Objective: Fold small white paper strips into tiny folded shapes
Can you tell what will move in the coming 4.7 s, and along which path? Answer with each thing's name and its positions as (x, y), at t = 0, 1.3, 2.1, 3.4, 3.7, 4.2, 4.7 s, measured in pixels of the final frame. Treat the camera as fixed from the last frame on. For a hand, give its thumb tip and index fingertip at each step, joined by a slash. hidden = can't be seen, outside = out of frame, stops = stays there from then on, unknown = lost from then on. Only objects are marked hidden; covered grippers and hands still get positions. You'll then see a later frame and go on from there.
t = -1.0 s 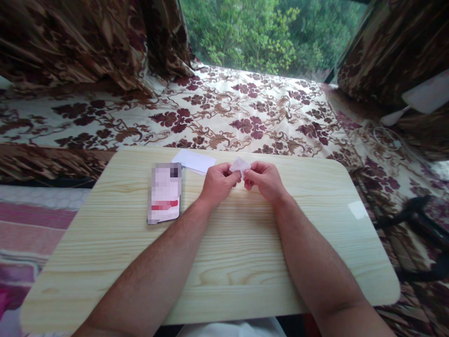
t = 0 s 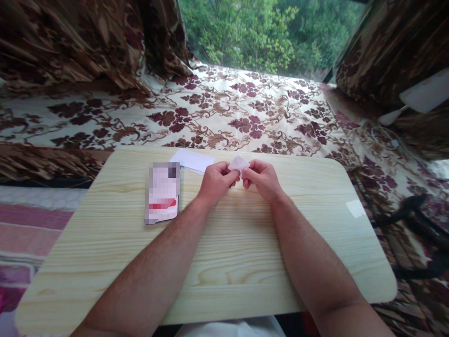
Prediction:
small folded white paper: (239, 165) (235, 161) (231, 168) (236, 172) stops
left hand: (240, 172)/(238, 178) (238, 167)/(236, 172) (237, 166)/(233, 157) (243, 171)/(239, 167) stops

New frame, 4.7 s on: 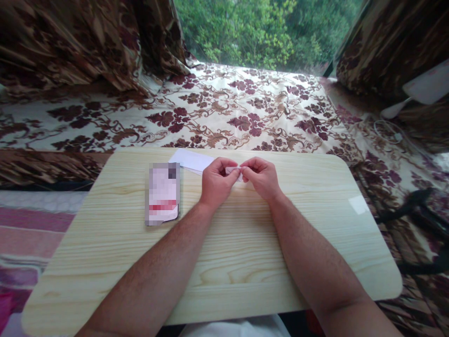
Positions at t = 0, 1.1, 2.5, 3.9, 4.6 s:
left hand: (241, 170)/(236, 167) (240, 170)/(234, 164) (237, 170)/(226, 163) (240, 170)/(238, 170) (240, 170)/(236, 170)

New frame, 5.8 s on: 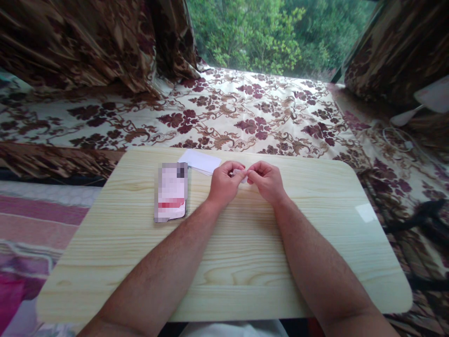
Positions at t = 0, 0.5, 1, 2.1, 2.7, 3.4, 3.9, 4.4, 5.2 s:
small folded white paper: (242, 174) (242, 169) (239, 166) (245, 178) (245, 173) (240, 165) (242, 165) (240, 165) (240, 168)
left hand: (246, 172)/(245, 172) (248, 171)/(245, 165) (242, 168)/(237, 161) (246, 170)/(240, 164) (252, 175)/(243, 162) (247, 171)/(239, 158) (246, 172)/(242, 169) (244, 170)/(242, 176) (243, 173)/(241, 180)

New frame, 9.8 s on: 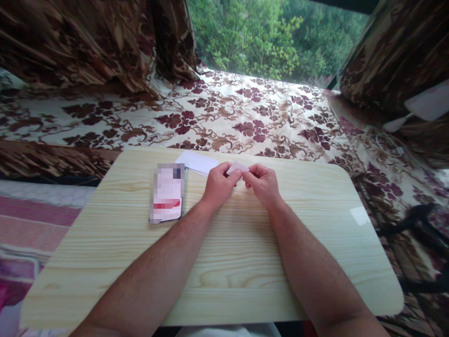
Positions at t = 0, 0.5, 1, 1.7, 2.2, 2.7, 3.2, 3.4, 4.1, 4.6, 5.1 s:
small folded white paper: (238, 169) (237, 170) (237, 173) (240, 180) (242, 186) (244, 185) (245, 183) stops
left hand: (241, 171)/(240, 176) (240, 172)/(239, 176) (241, 175)/(240, 179) (242, 174)/(240, 180) (243, 182)/(243, 186) (245, 182)/(240, 187) (248, 181)/(243, 185) stops
right hand: (244, 173)/(246, 177) (249, 174)/(247, 168) (247, 177)/(246, 175) (247, 176)/(246, 175) (248, 181)/(248, 179) (248, 179)/(248, 178) (248, 177)/(248, 176) (248, 177)/(248, 175) stops

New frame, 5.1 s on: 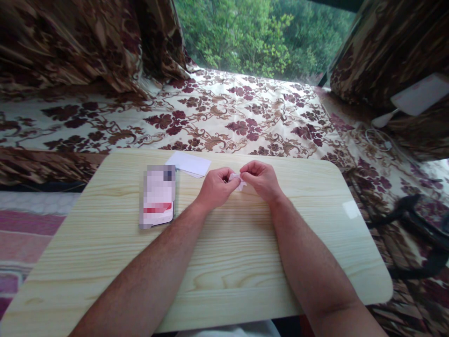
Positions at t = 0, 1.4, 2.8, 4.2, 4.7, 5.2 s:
small folded white paper: (237, 181) (238, 173) (236, 175) (232, 177) (231, 168) (227, 169)
left hand: (240, 179)/(236, 184) (241, 177)/(233, 183) (233, 171)/(232, 167) (234, 172)/(235, 163) (235, 174)/(235, 178) (233, 174)/(232, 178)
right hand: (240, 175)/(242, 173) (239, 174)/(242, 164) (240, 172)/(240, 161) (238, 176)/(238, 175) (238, 173)/(239, 171) (238, 173)/(236, 171)

